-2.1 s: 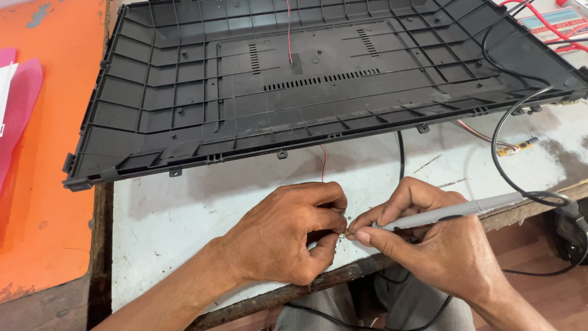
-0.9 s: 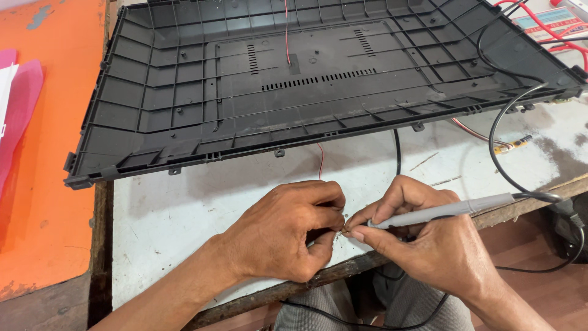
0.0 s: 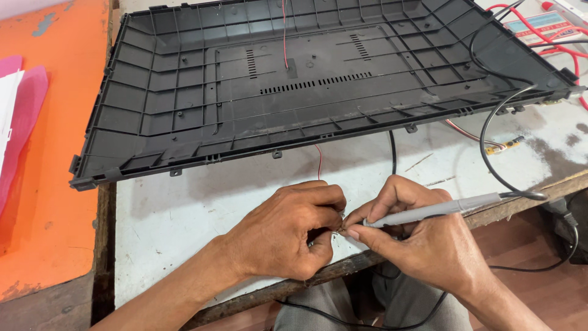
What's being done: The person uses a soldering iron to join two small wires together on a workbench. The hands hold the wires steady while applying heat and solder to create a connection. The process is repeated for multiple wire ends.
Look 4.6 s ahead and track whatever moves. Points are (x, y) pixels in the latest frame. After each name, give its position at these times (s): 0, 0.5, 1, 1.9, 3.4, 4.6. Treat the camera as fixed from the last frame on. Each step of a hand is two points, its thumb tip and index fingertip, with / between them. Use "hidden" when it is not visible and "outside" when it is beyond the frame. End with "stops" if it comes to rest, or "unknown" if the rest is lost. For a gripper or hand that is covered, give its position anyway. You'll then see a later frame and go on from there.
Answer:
grey pen-style soldering iron: (432, 211) (429, 206) (426, 196) (413, 212) (437, 211) (436, 214)
right hand: (361, 234)/(385, 229) (362, 230)/(385, 228) (367, 224)/(379, 213) (361, 236)/(379, 227) (368, 230)/(385, 221) (366, 231)/(387, 225)

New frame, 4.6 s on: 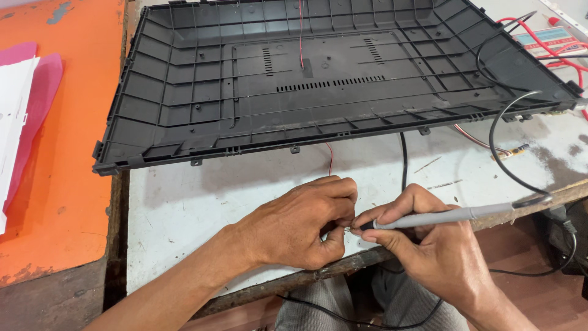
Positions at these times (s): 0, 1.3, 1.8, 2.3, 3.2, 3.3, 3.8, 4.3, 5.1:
grey pen-style soldering iron: (439, 217) (433, 241) (428, 242) (442, 239) (448, 250) (448, 250) (447, 247) (457, 241) (446, 272)
right hand: (370, 231)/(391, 226) (366, 238)/(386, 231) (374, 244)/(388, 234) (371, 238)/(390, 233) (369, 239)/(393, 237) (371, 240)/(395, 237) (371, 238)/(391, 235) (381, 232)/(402, 231) (365, 244)/(394, 243)

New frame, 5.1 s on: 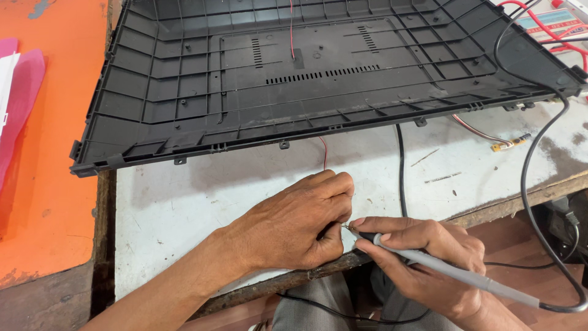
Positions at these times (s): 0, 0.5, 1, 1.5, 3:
grey pen-style soldering iron: (445, 268) (441, 285) (387, 299) (356, 263) hidden
right hand: (362, 240)/(391, 238) (359, 248)/(391, 248) (349, 258)/(372, 266) (352, 266)/(363, 266) (351, 272)/(341, 256)

